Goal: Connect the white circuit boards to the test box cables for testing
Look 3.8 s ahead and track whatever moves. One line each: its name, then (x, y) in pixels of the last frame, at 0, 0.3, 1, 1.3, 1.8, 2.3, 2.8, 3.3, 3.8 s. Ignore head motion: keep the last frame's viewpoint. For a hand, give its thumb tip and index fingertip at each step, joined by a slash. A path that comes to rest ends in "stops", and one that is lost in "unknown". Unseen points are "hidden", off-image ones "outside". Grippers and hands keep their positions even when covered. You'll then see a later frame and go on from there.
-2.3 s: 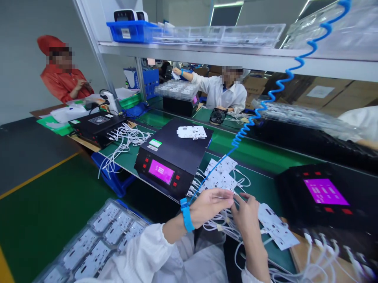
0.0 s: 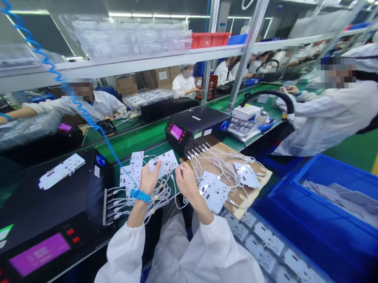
stack of white circuit boards: (164, 164) (167, 164) (192, 160) (199, 155) (206, 161) (203, 159) (195, 159) (201, 167) (209, 169)
white circuit board: (214, 191) (214, 191) (214, 191) (214, 191) (214, 191) (214, 191) (214, 191) (218, 184) (220, 183)
left hand: (164, 159)/(164, 162) (161, 160)/(160, 162) (192, 161)/(188, 156) (201, 157)/(199, 151) (213, 164)/(211, 156) (204, 159)/(200, 156) (197, 159)/(192, 157) (204, 168)/(199, 165) (218, 174)/(210, 166)
right hand: (178, 166)/(176, 173) (179, 183)/(179, 183) (203, 180)/(204, 176) (209, 172)/(211, 176) (211, 155)/(215, 162) (215, 172)/(217, 176) (215, 171)/(212, 166) (216, 176)/(220, 179) (217, 172)/(219, 176)

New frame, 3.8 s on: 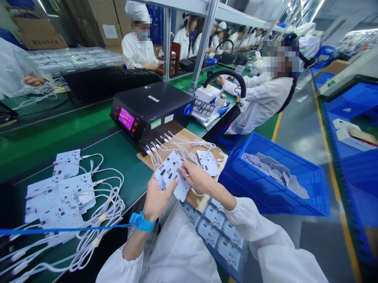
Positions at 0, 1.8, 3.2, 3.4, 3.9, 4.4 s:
stack of white circuit boards: (169, 171) (165, 158) (179, 162) (177, 161) (170, 162) (217, 268)
left hand: (180, 176)/(171, 165) (170, 160)/(157, 152) (186, 165)/(175, 155) (182, 164)/(170, 155) (173, 165)/(159, 155) (230, 258)/(218, 241)
right hand: (179, 168)/(182, 172) (197, 156)/(197, 152) (192, 153)/(193, 161) (191, 169)/(197, 169) (201, 171)/(195, 160) (231, 278)/(218, 254)

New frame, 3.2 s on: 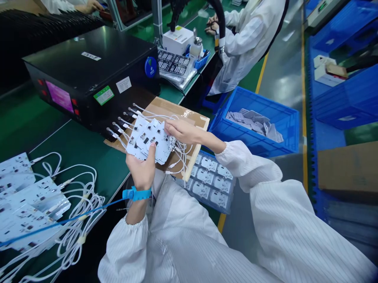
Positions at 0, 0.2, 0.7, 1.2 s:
stack of white circuit boards: (150, 140) (146, 141) (132, 144) (203, 226)
left hand: (157, 142)/(143, 133) (150, 142)/(135, 135) (136, 147)/(115, 139) (211, 220)/(202, 204)
right hand: (163, 126)/(167, 135) (166, 145)/(175, 143) (176, 144)/(171, 133) (216, 228)/(205, 211)

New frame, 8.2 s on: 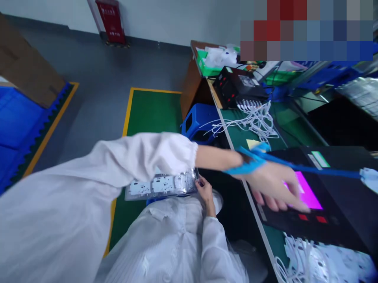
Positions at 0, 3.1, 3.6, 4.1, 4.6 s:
clear plastic tray: (162, 186) outside outside outside outside
left hand: (304, 199)/(288, 198) outside outside (338, 278)/outside outside

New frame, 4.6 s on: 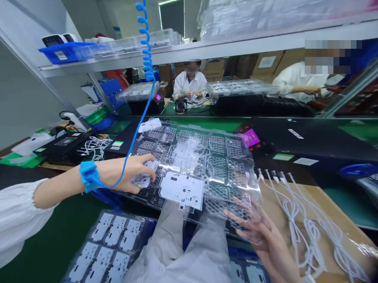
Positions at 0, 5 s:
left hand: (136, 184)/(150, 181) (239, 143)/(231, 125)

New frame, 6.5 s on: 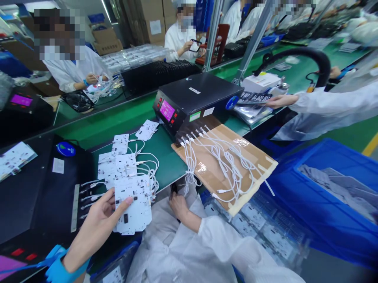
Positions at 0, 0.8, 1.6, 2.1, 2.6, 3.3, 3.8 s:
stack of white circuit boards: (132, 204) (143, 210) (154, 201) (155, 203) (157, 206) (166, 209) (133, 190)
white test cables: (190, 169) (178, 181) (182, 153) (182, 153) (183, 154) (167, 162) (169, 190)
left hand: (132, 193)/(121, 184) (144, 189)/(143, 179) (153, 183)/(151, 178) (153, 184)/(151, 179) (156, 186)/(154, 179) (165, 191)/(166, 179) (131, 178)/(126, 163)
right hand: (174, 201)/(171, 202) (180, 187)/(173, 190) (170, 150)/(181, 144) (172, 150)/(173, 148) (171, 150)/(171, 147) (161, 167)/(159, 165) (168, 193)/(165, 197)

